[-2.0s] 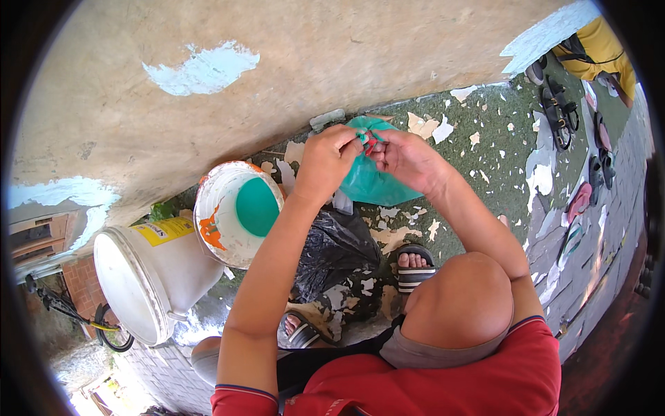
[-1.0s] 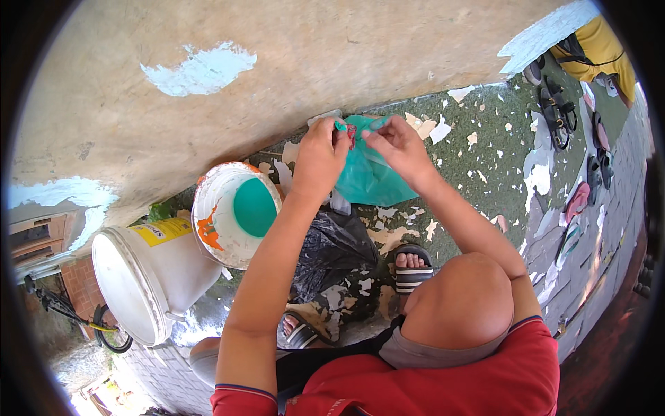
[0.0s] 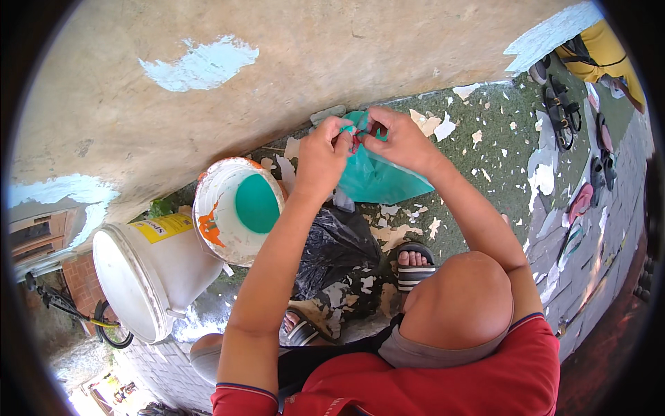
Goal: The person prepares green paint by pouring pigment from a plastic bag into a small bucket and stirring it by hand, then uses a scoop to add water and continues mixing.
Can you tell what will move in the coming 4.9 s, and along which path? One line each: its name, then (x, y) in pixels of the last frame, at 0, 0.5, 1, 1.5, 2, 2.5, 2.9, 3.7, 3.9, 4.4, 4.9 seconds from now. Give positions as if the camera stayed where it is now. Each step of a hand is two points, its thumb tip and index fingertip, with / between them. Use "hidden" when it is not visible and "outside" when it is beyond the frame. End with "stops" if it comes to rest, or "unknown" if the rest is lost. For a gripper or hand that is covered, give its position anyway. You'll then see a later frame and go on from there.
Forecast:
left hand: (349, 132)/(349, 127) (347, 140)/(341, 135) (341, 147)/(335, 136) (334, 138)/(328, 133) (333, 124)/(323, 127) (344, 129)/(335, 119) (338, 145)/(334, 142) (344, 141)/(340, 126) (336, 138)/(335, 124) (337, 142)/(333, 130) (335, 154)/(329, 146)
right hand: (366, 138)/(374, 131) (358, 139)/(368, 139) (357, 135)/(360, 141) (347, 139)/(359, 137) (352, 144)/(356, 135) (357, 141)/(360, 133) (355, 136)/(361, 137) (355, 142)/(361, 141) (352, 142)/(359, 142) stops

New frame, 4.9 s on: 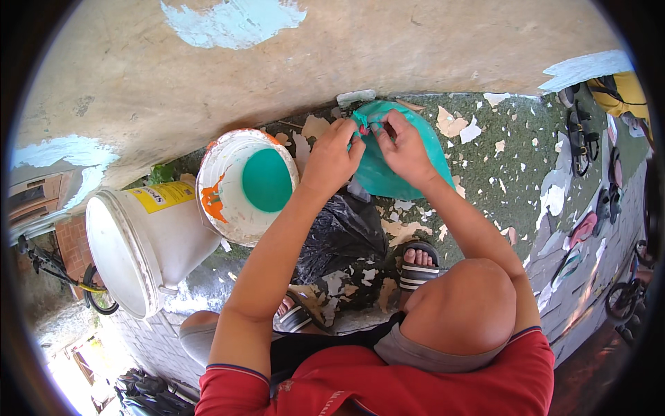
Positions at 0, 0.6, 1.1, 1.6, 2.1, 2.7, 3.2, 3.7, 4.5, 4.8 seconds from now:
green plastic bag of paint: (395, 159) (394, 159) (393, 158) (391, 156) (374, 166) stops
cream plastic water scoop: hidden hidden hidden hidden hidden (141, 245) (141, 245) (141, 245) (159, 226) (156, 224)
left hand: (358, 140)/(353, 131) (353, 137)/(347, 133) (356, 131)/(349, 128) (347, 128)/(337, 121) (299, 183)/(290, 169) (221, 215)/(218, 210) (118, 233)/(133, 228) (120, 234)/(132, 237) (175, 205)/(185, 215) (149, 211)/(162, 218)
right hand: (377, 131)/(381, 128) (382, 130)/(386, 126) (385, 131)/(387, 127) (387, 123)/(387, 123) (399, 99)/(401, 94) (88, 224)/(92, 214) (106, 100)/(118, 126) (152, 90)/(161, 125) (166, 115)/(174, 148) (174, 120)/(183, 152)

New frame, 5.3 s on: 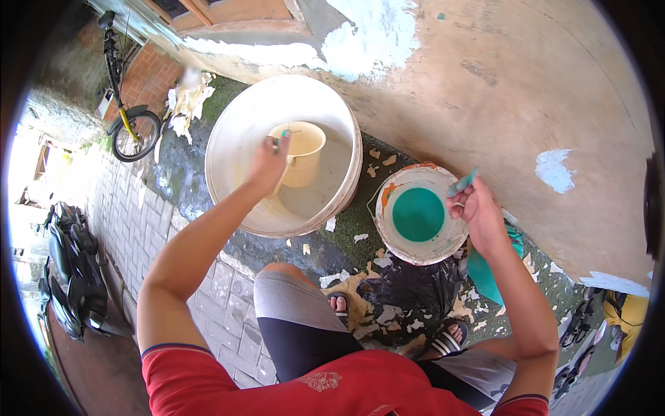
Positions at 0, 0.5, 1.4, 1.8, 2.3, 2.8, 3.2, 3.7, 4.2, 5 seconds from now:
cream plastic water scoop: (297, 156) (341, 103) (427, 169) (421, 171) (427, 174) (426, 170) (428, 175) (425, 170) stops
left hand: (286, 134)/(276, 146) (270, 123)/(282, 119) (413, 221)/(405, 191) (402, 234)/(398, 201) (408, 240)/(405, 210) (404, 240)/(405, 212) stops
right hand: (476, 172)/(461, 189) (447, 170)/(442, 178) (436, 194)/(433, 197) (425, 195)/(425, 198) (427, 192)/(423, 192) (428, 194)/(425, 193) (428, 196)/(425, 194) (427, 192)/(424, 196) (435, 189)/(431, 198) (429, 187)/(425, 202)

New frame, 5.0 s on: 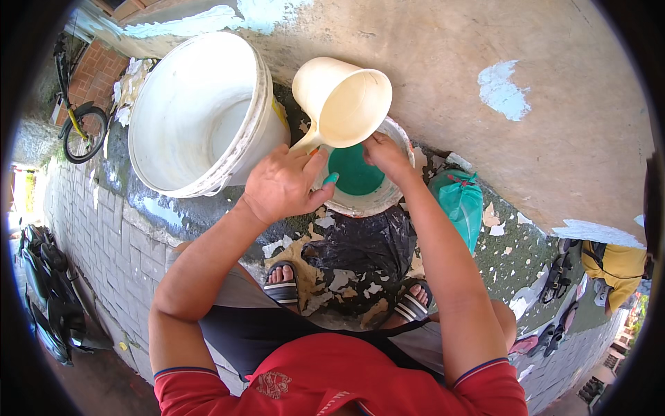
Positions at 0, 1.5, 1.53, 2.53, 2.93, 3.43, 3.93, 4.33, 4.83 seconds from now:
cream plastic water scoop: (340, 103) (346, 100) (347, 99) (364, 75) (397, 113) (424, 146) (411, 147) (351, 163) (334, 158)
left hand: (325, 182)/(327, 151) (328, 184)/(329, 156) (328, 183)/(329, 156) (350, 163)/(347, 136) (339, 137)/(340, 142) (373, 145)/(375, 155) (369, 156)/(371, 158) (315, 168)/(325, 165) (298, 169)/(302, 175)
right hand: (363, 133)/(361, 150) (363, 131)/(355, 136) (362, 131)/(355, 135) (355, 110)/(339, 114) (404, 146)/(401, 150) (420, 185)/(423, 186) (412, 187)/(418, 189) (347, 213)/(360, 206) (325, 205)/(336, 203)

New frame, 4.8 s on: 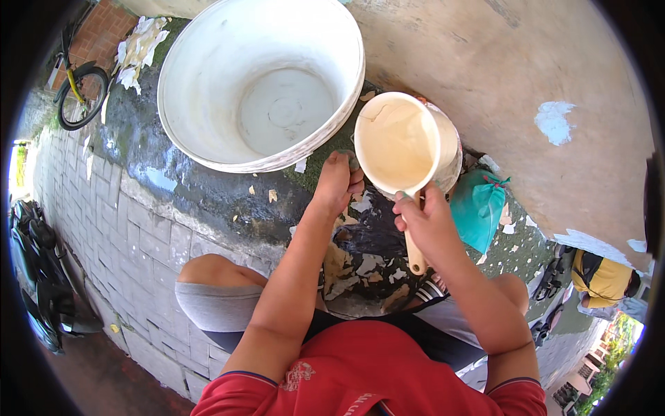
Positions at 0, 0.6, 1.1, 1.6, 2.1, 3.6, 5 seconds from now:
cream plastic water scoop: (406, 149) (449, 144) (474, 149) (473, 149) (471, 145) (489, 142) (260, 98)
left hand: (348, 151)/(353, 158) (373, 136)/(377, 151) (413, 142)/(412, 148) (413, 141)/(416, 145) (412, 146)/(416, 139) (400, 142)/(400, 150) (245, 408)/(246, 408)
right hand: (395, 194)/(401, 193) (445, 185)/(444, 184) (464, 191)/(467, 189) (463, 189)/(467, 190) (463, 185)/(469, 190) (489, 181)/(482, 181) (284, 112)/(286, 124)

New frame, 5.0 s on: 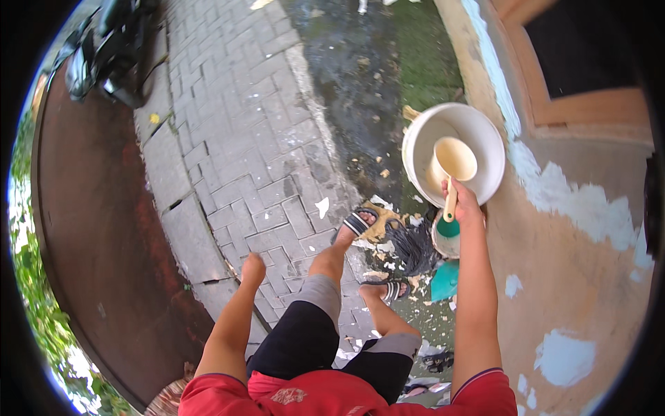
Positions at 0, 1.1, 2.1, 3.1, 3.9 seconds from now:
cream plastic water scoop: (452, 165) (420, 200) hidden hidden hidden
left hand: (258, 259)/(255, 259) (253, 326)/(256, 322) (189, 320)/(197, 318) (215, 330)/(225, 331) (192, 350)/(197, 349)
right hand: (451, 178)/(446, 179) (457, 257)/(458, 258) (159, 159)/(162, 149) (89, 279)/(89, 279) (85, 335)/(84, 338)

